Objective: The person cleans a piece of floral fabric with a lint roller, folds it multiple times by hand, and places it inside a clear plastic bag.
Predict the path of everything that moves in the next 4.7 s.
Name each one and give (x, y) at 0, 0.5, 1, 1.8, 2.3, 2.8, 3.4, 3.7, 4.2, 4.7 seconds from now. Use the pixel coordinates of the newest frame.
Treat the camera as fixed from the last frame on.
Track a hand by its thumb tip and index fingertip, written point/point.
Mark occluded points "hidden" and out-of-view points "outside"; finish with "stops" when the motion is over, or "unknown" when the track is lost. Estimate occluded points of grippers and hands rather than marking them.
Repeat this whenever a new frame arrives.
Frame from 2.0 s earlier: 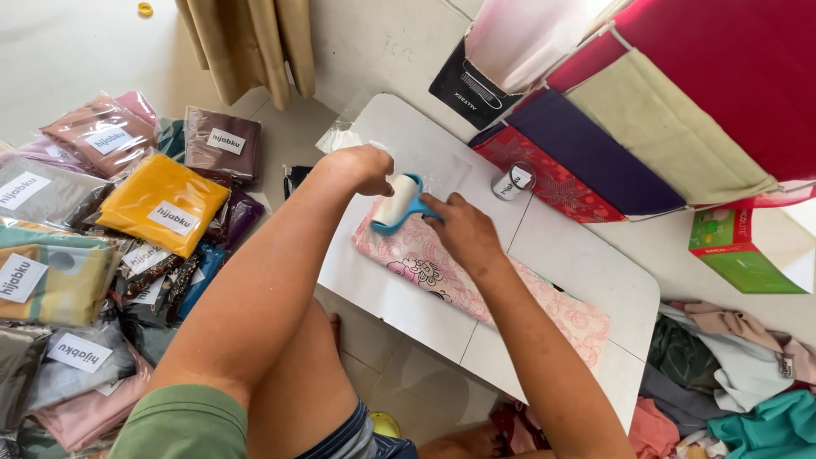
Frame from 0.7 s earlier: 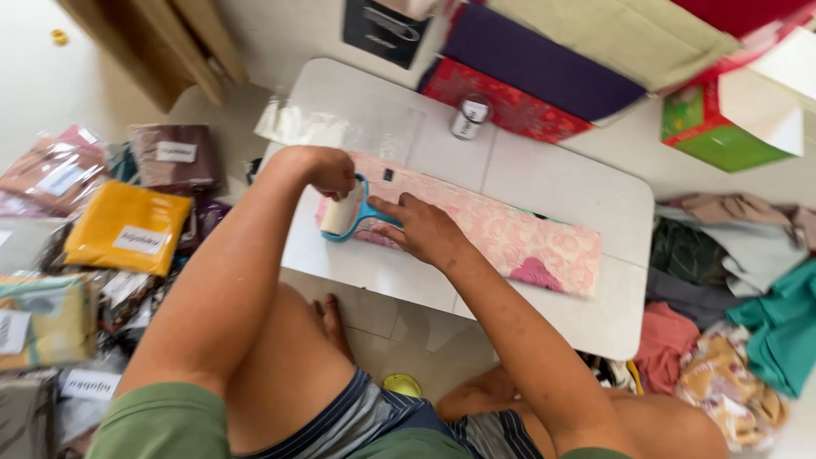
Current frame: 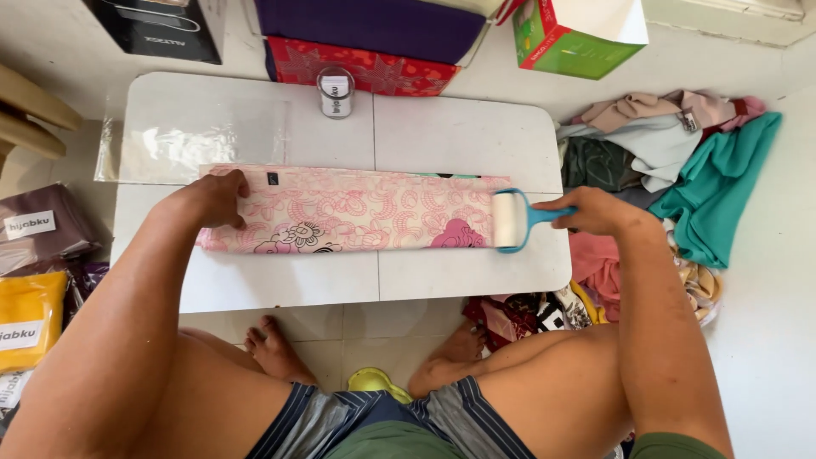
blue-handled lint roller: (525, 218) (499, 219) (492, 213) (499, 174) (353, 184) (243, 162) (227, 229) (336, 224) (531, 217) outside
left hand: (241, 231)/(240, 198) (241, 231)/(237, 213) (243, 226)/(232, 211) (236, 210)/(231, 186) (230, 184)/(221, 154) (211, 177)/(202, 152) (205, 188)/(198, 178) (238, 236)/(230, 219) (238, 229)/(216, 211) (267, 205)/(256, 183)
right hand: (555, 223)/(536, 210) (530, 219)/(531, 206) (519, 209)/(525, 209) (512, 189)/(505, 170) (366, 187)/(348, 177) (252, 174)/(230, 158) (249, 234)/(218, 216) (366, 232)/(336, 213) (562, 224)/(541, 210) (649, 22)/outside

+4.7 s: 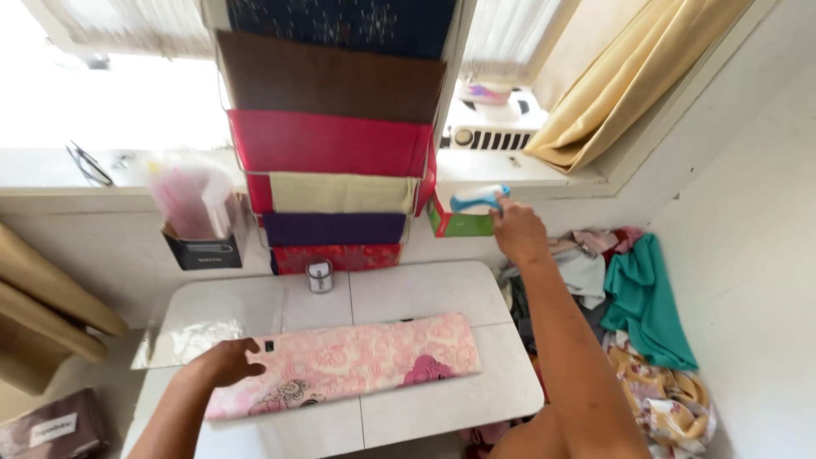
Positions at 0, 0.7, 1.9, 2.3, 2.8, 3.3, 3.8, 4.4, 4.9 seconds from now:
blue-handled lint roller: (485, 200) (480, 213) (480, 213) (480, 213) (480, 213) (480, 213) (480, 213) (490, 206) (380, 338)
pink floral fabric: (347, 363) (347, 363) (417, 350) (376, 363) (372, 368) (363, 369) (364, 378) stops
left hand: (259, 371)/(251, 354) (277, 361)/(252, 333) (415, 337)/(393, 313) (331, 319)/(361, 336) (319, 341)/(319, 337) (340, 357)/(339, 336) (330, 407)/(347, 342) (283, 385)/(286, 368) (276, 400)/(294, 384)
right hand: (493, 210)/(499, 193) (528, 214)/(558, 212) (503, 301)/(515, 297) (368, 322)/(378, 306) (387, 315)/(393, 305) (368, 366)/(367, 338) (392, 360)/(390, 305) (502, 213)/(510, 198) (399, 331)/(387, 326)

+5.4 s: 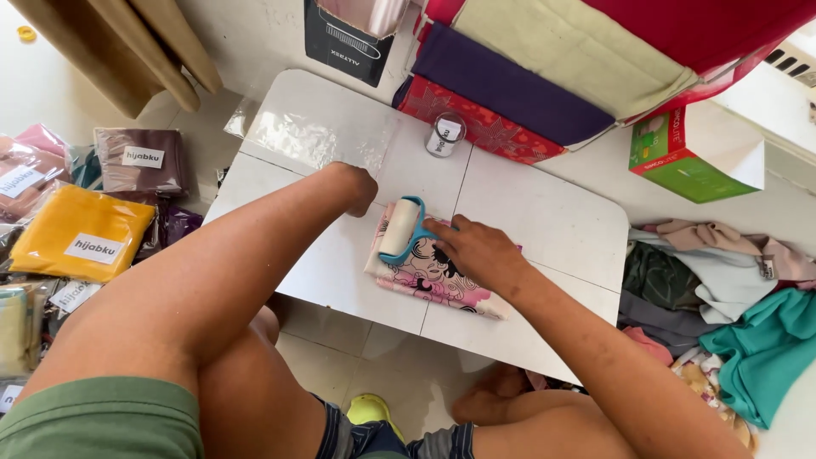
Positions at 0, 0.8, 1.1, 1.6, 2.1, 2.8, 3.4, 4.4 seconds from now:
blue-handled lint roller: (413, 232) (547, 283) (529, 278) (440, 268) (407, 258) (427, 244) (548, 278) (390, 248)
left hand: (350, 206)/(351, 205) (383, 245)/(389, 239) (375, 236)/(377, 229) (371, 209)/(373, 203) (373, 209)/(375, 202) (380, 225)/(387, 218) (374, 227)/(379, 210) (364, 209)/(368, 193)
right hand: (441, 242)/(425, 221) (581, 296)/(561, 276) (565, 295)/(546, 271) (470, 283)/(452, 263) (438, 271)/(419, 247) (462, 261)/(443, 238) (581, 294)/(560, 271) (421, 259)/(400, 237)

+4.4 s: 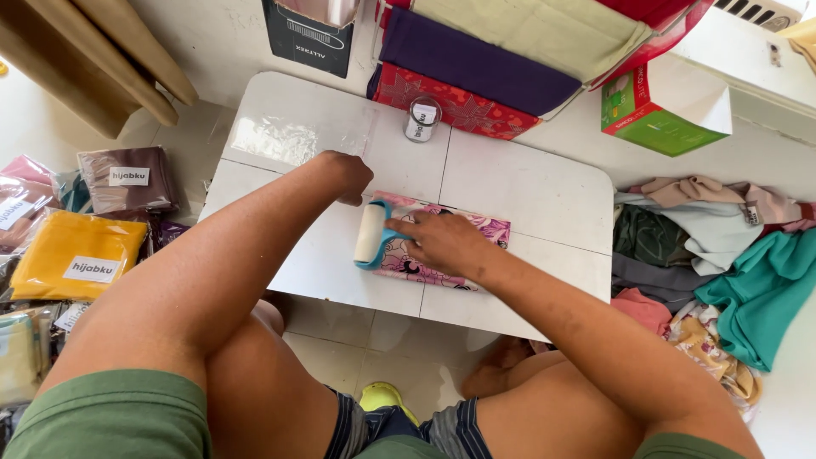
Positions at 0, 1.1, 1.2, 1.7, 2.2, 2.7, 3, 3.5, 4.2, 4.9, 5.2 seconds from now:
blue-handled lint roller: (383, 235) (558, 252) (538, 252) (665, 214) (736, 118) (740, 128) (740, 128) (740, 128) (740, 128) (516, 181) (520, 212)
pink floral fabric: (436, 244) (436, 244) (436, 244) (436, 244) (436, 244) (436, 244) (438, 258) (488, 204) (438, 227) stops
left hand: (354, 202)/(356, 186) (380, 227)/(401, 223) (382, 228)/(403, 221) (401, 203)/(411, 196) (419, 215)/(429, 190) (414, 224)/(432, 209) (411, 229)/(429, 221) (428, 200)/(449, 184) (382, 225)/(399, 203) (373, 235)/(394, 218) (374, 237)/(388, 222)
right hand: (413, 241)/(390, 223) (581, 269)/(560, 247) (561, 272)/(539, 246) (670, 259)/(667, 212) (710, 152)/(740, 125) (528, 213)/(525, 176) (492, 262)/(479, 225) (537, 225)/(539, 210) (694, 123)/(762, 97) (547, 193)/(541, 165) (541, 220)/(527, 203)

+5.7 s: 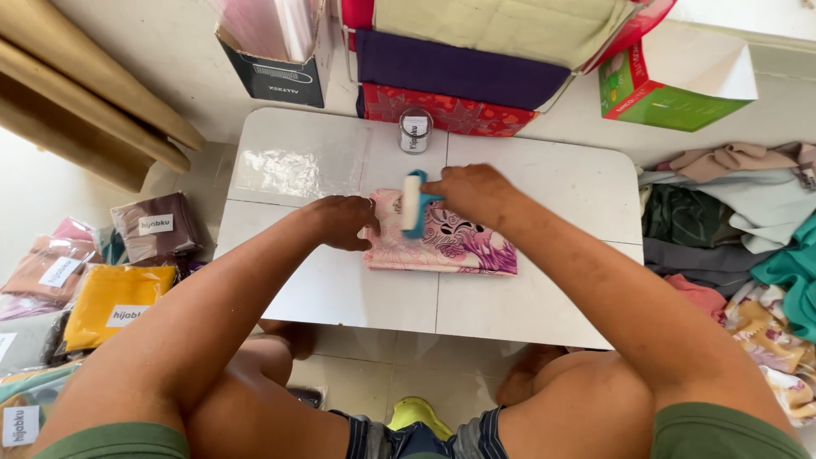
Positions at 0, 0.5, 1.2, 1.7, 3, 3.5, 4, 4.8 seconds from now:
blue-handled lint roller: (422, 201) (403, 203) (416, 204) (519, 216) (406, 249) (384, 244) (522, 258) (472, 222)
left hand: (366, 244)/(376, 234) (357, 221)/(358, 222) (365, 233)/(378, 222) (375, 240)/(386, 216) (358, 221)/(370, 211) (363, 224)/(369, 211) (370, 247)/(383, 215) (360, 247)/(358, 226)
right hand: (441, 202)/(425, 190) (426, 204)/(410, 190) (446, 208)/(425, 191) (548, 224)/(523, 206) (425, 255)/(407, 239) (412, 260)/(393, 234) (544, 261)/(525, 246) (491, 225)/(478, 210)

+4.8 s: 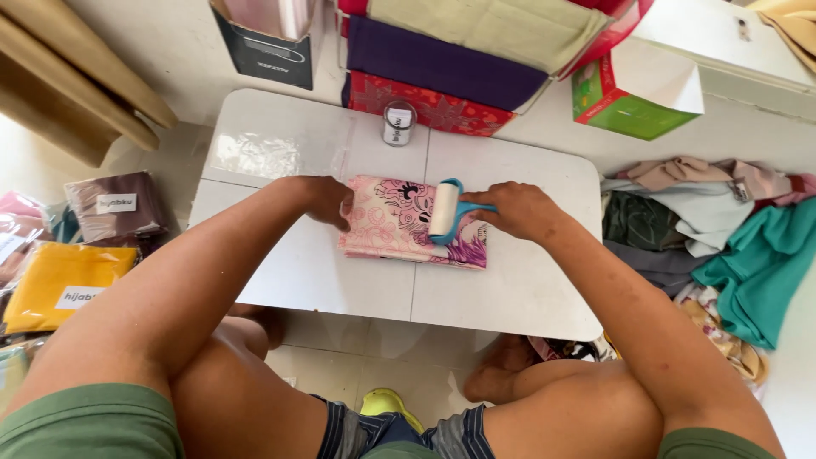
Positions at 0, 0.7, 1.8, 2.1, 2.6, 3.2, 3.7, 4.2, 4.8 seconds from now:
blue-handled lint roller: (456, 210) (400, 198) (362, 232) (397, 235) (522, 244) (691, 62) (651, 93) stops
pink floral fabric: (416, 222) (416, 222) (416, 222) (416, 222) (416, 222) (416, 222) (416, 222) (421, 218) (444, 232)
left hand: (345, 232)/(343, 212) (343, 228)/(348, 212) (320, 247)/(335, 245) (331, 227)/(332, 222) (364, 235)/(366, 228) (359, 220)/(390, 196) (360, 222)/(387, 198) (379, 188)/(390, 169) (476, 226)/(461, 193)
right hand: (475, 213)/(462, 199) (426, 208)/(410, 191) (382, 240)/(367, 222) (425, 244)/(403, 225) (557, 253)/(532, 237) (710, 111)/(740, 64) (614, 103)/(670, 59) (479, 207)/(498, 216) (505, 220)/(504, 214)

